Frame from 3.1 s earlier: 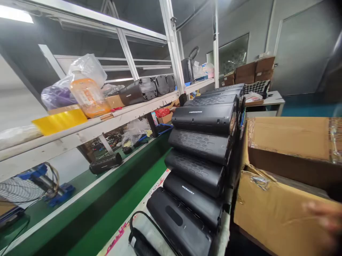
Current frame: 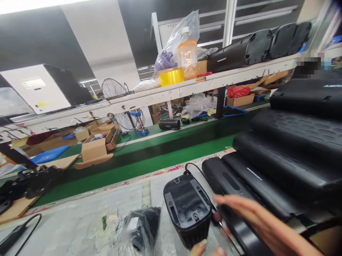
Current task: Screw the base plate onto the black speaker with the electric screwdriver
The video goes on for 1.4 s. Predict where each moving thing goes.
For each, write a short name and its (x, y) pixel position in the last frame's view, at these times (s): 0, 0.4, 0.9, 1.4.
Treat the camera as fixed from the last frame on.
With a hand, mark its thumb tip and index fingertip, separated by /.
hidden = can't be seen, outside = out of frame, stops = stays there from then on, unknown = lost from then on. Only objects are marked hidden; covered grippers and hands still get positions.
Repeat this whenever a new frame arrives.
black speaker body: hidden (184, 215) (186, 212) (188, 208)

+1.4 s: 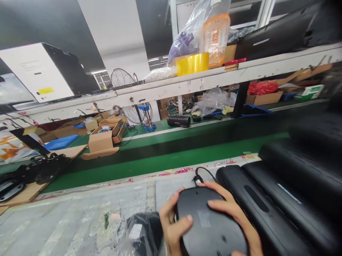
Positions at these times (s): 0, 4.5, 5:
black speaker body: (211, 242) outside outside
black base plate: (211, 224) (192, 228) (193, 230)
left hand: (193, 238)/(182, 205) (175, 247)/(171, 254) (191, 232)/(186, 238)

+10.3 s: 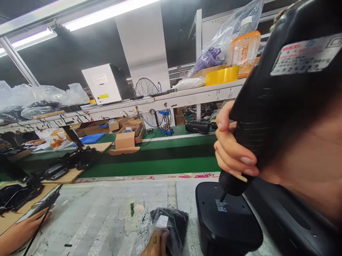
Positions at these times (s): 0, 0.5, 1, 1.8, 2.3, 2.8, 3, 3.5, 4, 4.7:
black speaker body: (227, 242) (227, 242) (227, 242) (227, 242) (227, 242) (227, 242) (227, 242) (227, 242) (230, 248) (225, 242)
black electric screwdriver: hidden hidden hidden (247, 92) (230, 103) (211, 105) (202, 123) (260, 92) hidden hidden

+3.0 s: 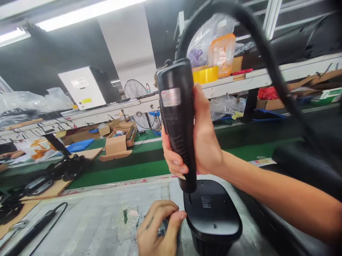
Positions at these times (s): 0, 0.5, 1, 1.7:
black electric screwdriver: (179, 124) (218, 94) hidden hidden
left hand: (177, 206)/(180, 215) (190, 211)/(195, 212) outside/(203, 199) (219, 240)/(205, 202)
right hand: (185, 88)/(169, 149) (280, 7)/(188, 122) unknown

